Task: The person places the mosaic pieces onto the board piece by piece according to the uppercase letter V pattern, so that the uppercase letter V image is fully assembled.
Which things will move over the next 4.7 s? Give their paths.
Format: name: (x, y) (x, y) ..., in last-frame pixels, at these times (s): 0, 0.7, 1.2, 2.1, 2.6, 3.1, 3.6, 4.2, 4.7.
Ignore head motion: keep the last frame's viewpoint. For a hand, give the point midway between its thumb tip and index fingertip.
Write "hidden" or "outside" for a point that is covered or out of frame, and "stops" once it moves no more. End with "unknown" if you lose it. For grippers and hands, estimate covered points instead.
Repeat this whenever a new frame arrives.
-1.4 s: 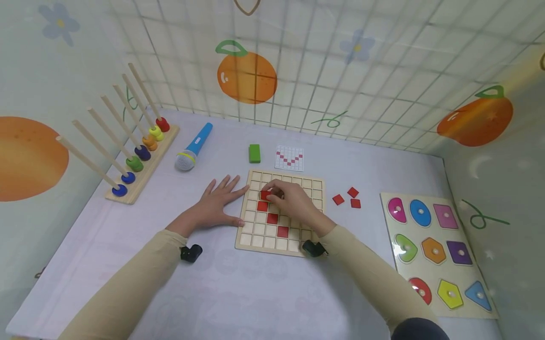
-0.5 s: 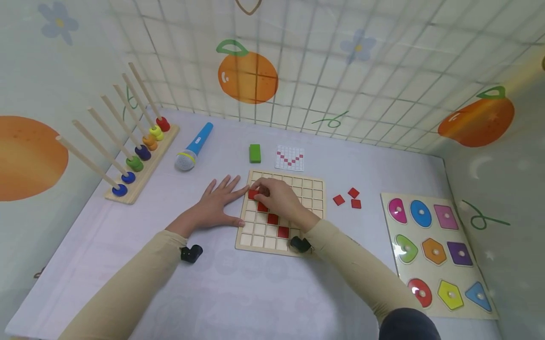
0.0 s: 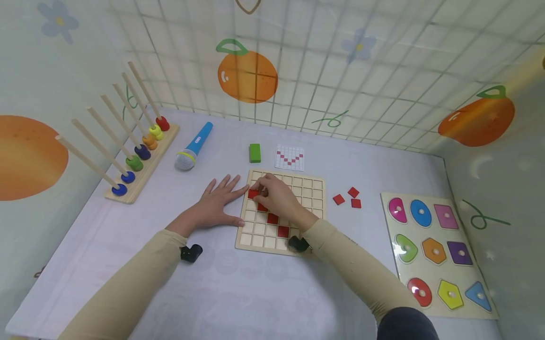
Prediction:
right hand: (252, 194) (252, 195) (252, 194) (261, 193) (269, 197) (283, 201) (298, 203) (321, 200) (336, 199)

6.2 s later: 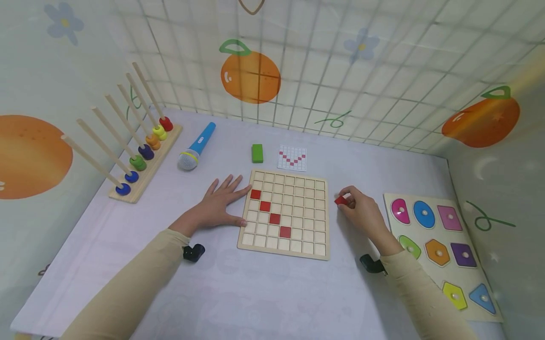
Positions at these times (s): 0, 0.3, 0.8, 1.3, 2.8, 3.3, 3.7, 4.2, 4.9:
red square mosaic tile: (341, 200) (340, 200) (339, 200) (334, 202) (298, 222) stops
right hand: (338, 201) (339, 200) (340, 199) (334, 202) (297, 222) stops

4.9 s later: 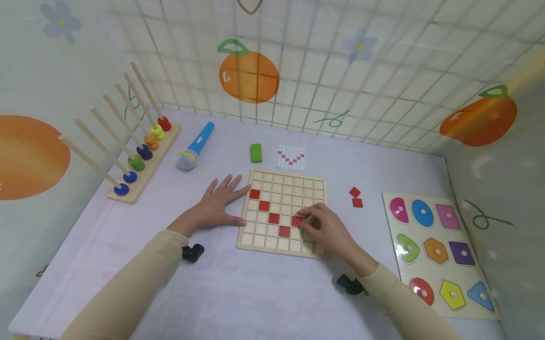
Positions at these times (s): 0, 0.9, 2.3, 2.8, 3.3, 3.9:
red square mosaic tile: (358, 203) (358, 203) (346, 206) stops
right hand: (297, 221) (328, 211) (344, 207) stops

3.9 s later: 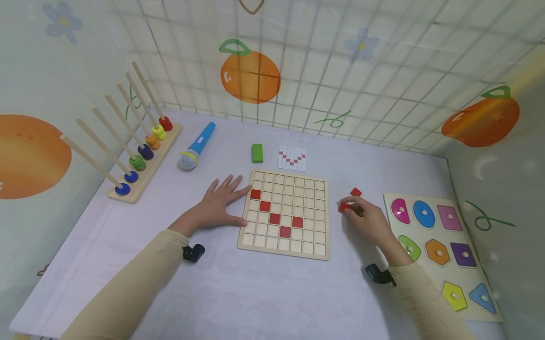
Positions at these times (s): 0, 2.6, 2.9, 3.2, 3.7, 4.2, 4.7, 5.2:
red square mosaic tile: (343, 207) (309, 213) stops
right hand: (342, 207) (308, 214) (306, 214) (306, 214) (308, 213) (315, 212) (332, 205) (348, 197)

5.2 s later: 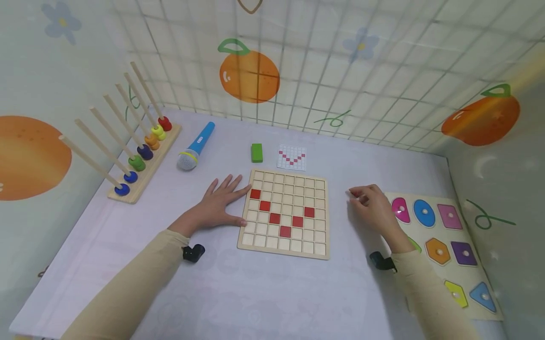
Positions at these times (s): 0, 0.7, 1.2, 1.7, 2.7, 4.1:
red square mosaic tile: (355, 192) (355, 192) (354, 193) (355, 193) (330, 201) (319, 202)
right hand: (348, 196) (353, 192) (354, 193) (355, 191) (330, 199) (318, 204)

